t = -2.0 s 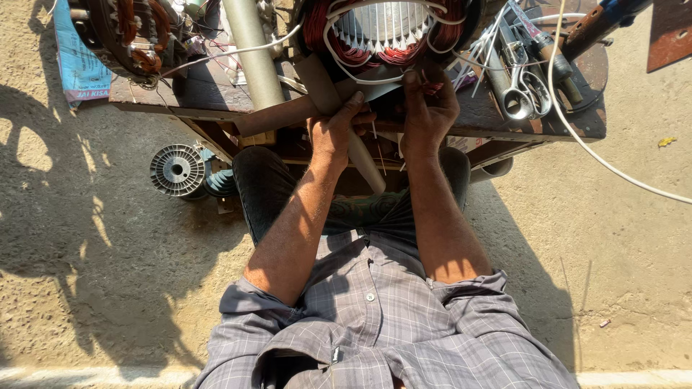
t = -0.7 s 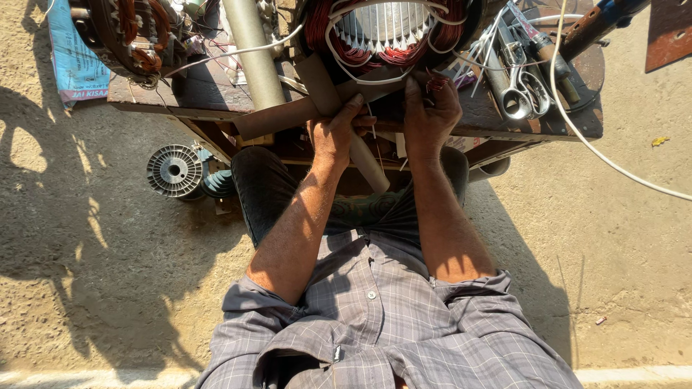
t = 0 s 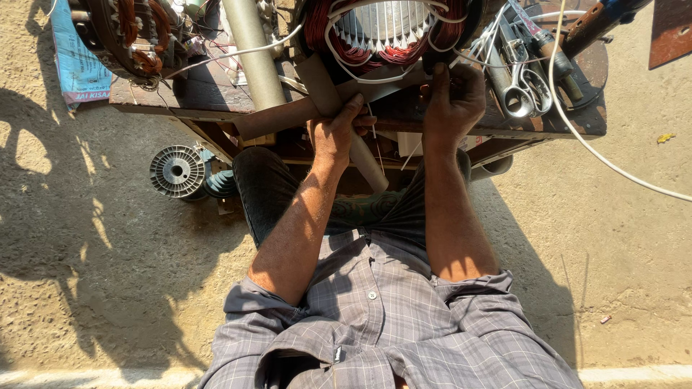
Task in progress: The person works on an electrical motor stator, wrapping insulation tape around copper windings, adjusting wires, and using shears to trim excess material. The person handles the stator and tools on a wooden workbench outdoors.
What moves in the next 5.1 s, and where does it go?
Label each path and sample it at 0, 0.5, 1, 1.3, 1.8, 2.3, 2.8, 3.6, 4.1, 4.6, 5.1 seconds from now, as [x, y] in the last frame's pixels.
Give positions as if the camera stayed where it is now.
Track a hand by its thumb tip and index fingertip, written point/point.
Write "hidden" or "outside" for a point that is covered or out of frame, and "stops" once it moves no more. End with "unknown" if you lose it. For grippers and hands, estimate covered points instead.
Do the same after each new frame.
flat grey-brown insulation paper strip: [310, 109] [310, 108] [312, 108] [317, 103] [316, 99] [319, 91] [318, 93] [308, 73] [313, 65] [312, 66] [314, 74]
curled grey-brown insulation paper strip: [345, 128] [344, 126] [345, 126] [367, 129] [372, 131] [366, 127] [374, 112] [362, 98] [360, 88] [326, 122] [334, 123]
left hand: [358, 99]/[359, 98] [358, 98]/[359, 99] [361, 93]/[359, 97] [378, 91]/[376, 96] [377, 86]/[378, 97] [388, 111]/[379, 111] [389, 93]/[383, 72] [374, 83]/[379, 63] [378, 83]/[372, 59] [317, 72]/[322, 85] [322, 79]/[328, 80]
right hand: [440, 68]/[444, 71] [433, 85]/[440, 75] [415, 74]/[419, 68] [417, 76]/[428, 62] [417, 78]/[416, 62] [423, 77]/[418, 65] [428, 71]/[421, 64] [411, 71]/[416, 57] [415, 64]/[417, 57] [359, 107]/[360, 85] [358, 101]/[356, 79]

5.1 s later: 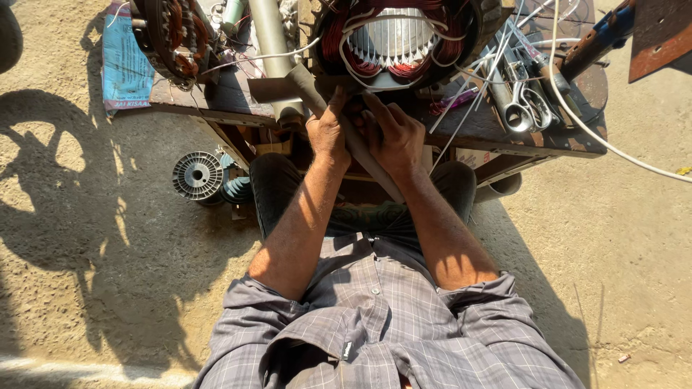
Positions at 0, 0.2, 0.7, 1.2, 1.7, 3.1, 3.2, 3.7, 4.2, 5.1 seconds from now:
flat grey-brown insulation paper strip: [330, 86] [331, 87] [332, 88] [329, 80] [332, 81] [342, 85] [338, 82] [330, 82] [323, 74] [323, 65]
curled grey-brown insulation paper strip: [346, 132] [344, 129] [345, 133] [341, 122] [332, 119] [328, 124] [325, 115] [311, 141] [324, 135] [332, 126]
left hand: [336, 91]/[342, 93] [337, 93]/[348, 96] [336, 91]/[342, 99] [345, 84]/[345, 89] [342, 88]/[334, 88] [342, 106]/[334, 89] [342, 93]/[332, 79] [306, 104]/[291, 90] [315, 90]/[307, 88] [340, 80]/[332, 70]
right hand: [368, 113]/[368, 92] [371, 107]/[372, 80] [368, 105]/[363, 88] [367, 103]/[366, 84] [354, 106]/[367, 81] [354, 99]/[364, 83] stops

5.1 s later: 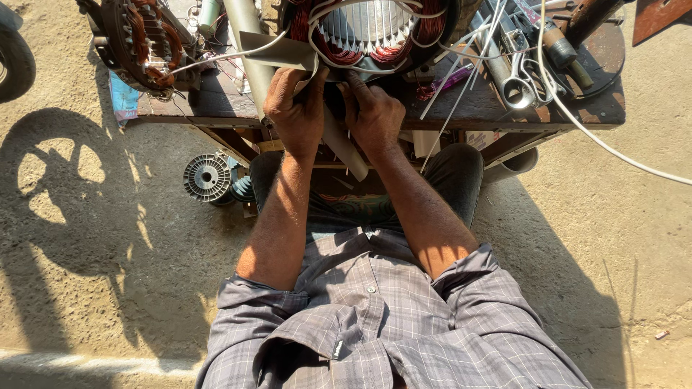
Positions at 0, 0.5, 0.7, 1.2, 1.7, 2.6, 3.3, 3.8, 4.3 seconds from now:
flat grey-brown insulation paper strip: [306, 57] [308, 58] [308, 58] [306, 58] [304, 59] [304, 61] [292, 74] [295, 73] [286, 74]
curled grey-brown insulation paper strip: [320, 121] [324, 122] [325, 122] [324, 120] [326, 109] [325, 107] [341, 132] stops
left hand: [323, 72]/[313, 63] [318, 72]/[308, 71] [318, 68]/[311, 66] [324, 57]/[315, 58] [322, 71]/[316, 70] [317, 67]/[315, 67] [331, 82]/[328, 82] [340, 82]/[334, 81] [337, 85]/[331, 78]
right hand: [343, 86]/[350, 73] [342, 87]/[351, 74] [341, 87]/[350, 72] [348, 90]/[352, 77] [351, 92]/[353, 74] [363, 84]/[365, 73] [357, 93]/[356, 76] [359, 96]/[359, 70] [359, 103]/[358, 60]

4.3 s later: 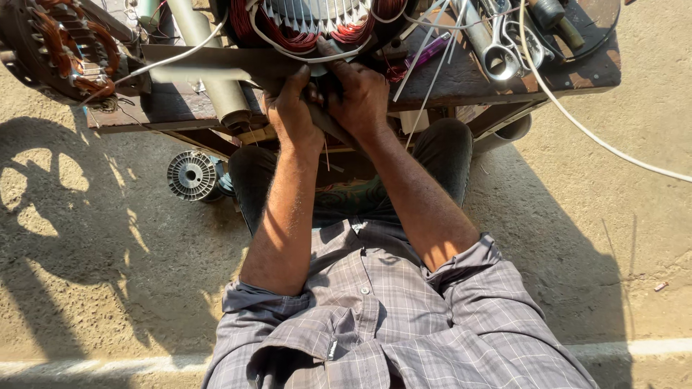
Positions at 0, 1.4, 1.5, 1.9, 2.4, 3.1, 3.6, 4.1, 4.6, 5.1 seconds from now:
flat grey-brown insulation paper strip: [247, 64] [261, 83] [261, 83] [249, 54] [253, 70] [256, 48] [256, 52] [256, 50] [256, 48] [253, 28]
curled grey-brown insulation paper strip: [318, 117] [315, 120] [315, 119] [306, 108] [307, 114] [293, 109] [289, 101] [293, 107] [292, 104] [269, 93]
left hand: [304, 70]/[296, 63] [283, 75]/[296, 71] [282, 72]/[297, 67] [282, 51]/[292, 53] [294, 71]/[293, 67] [290, 62]/[285, 57] [275, 63]/[272, 58] [286, 67]/[295, 72] [290, 64]/[293, 70] [277, 53]/[263, 40]
right hand: [333, 86]/[324, 39] [334, 74]/[335, 62] [337, 72]/[335, 61] [339, 75]/[327, 40] [333, 79]/[324, 39] [320, 71]/[325, 45] [317, 73]/[326, 47] [314, 71]/[320, 56] [313, 71]/[322, 36] [305, 84]/[310, 61]

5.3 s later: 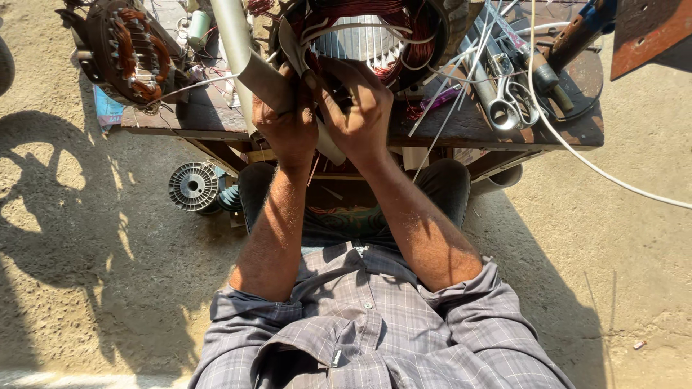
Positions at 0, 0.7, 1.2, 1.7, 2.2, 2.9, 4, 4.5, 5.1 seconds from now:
flat grey-brown insulation paper strip: [294, 54] [318, 46] [309, 32] [309, 32] [309, 35] [302, 39] [323, 17] [312, 15] hidden
curled grey-brown insulation paper strip: [294, 113] [302, 104] [304, 98] [304, 100] [306, 99] [304, 102] [312, 88] [306, 87] [304, 90]
left hand: [303, 83]/[293, 61] [309, 71]/[305, 51] [310, 72]/[300, 49] [314, 65]/[301, 50] [307, 73]/[301, 55] [299, 70]/[303, 54] [320, 58]/[316, 40] [310, 44]/[307, 24] [306, 54]/[308, 32]
right hand: [314, 80]/[323, 61] [337, 48]/[334, 45] [340, 31]/[340, 31] [334, 20]/[328, 17] [333, 22]/[330, 19] [334, 26]/[333, 14] [343, 20]/[339, 19] [351, 81]/[357, 63] [346, 62]/[335, 29]

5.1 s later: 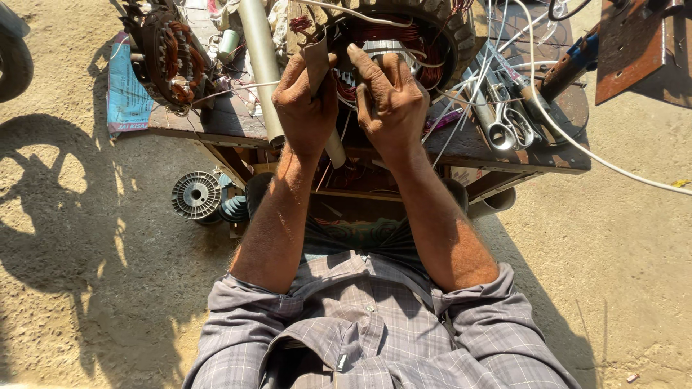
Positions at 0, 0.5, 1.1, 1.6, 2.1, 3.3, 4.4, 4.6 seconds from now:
curled grey-brown insulation paper strip: [324, 103] [325, 104] [328, 92] [330, 94] [328, 98] [313, 101] [317, 136] [296, 151]
left hand: [328, 71]/[333, 52] [329, 66]/[327, 54] [331, 57]/[327, 46] [334, 65]/[339, 44] [330, 65]/[338, 48] [327, 57]/[323, 46] [312, 92]/[314, 93] [301, 102]/[295, 107]
right hand: [363, 81]/[357, 51] [361, 81]/[358, 61] [352, 78]/[355, 58] [372, 71]/[367, 51] [374, 75]/[372, 47] [327, 107]/[342, 66] [330, 85]/[347, 56] [346, 106]/[380, 50]

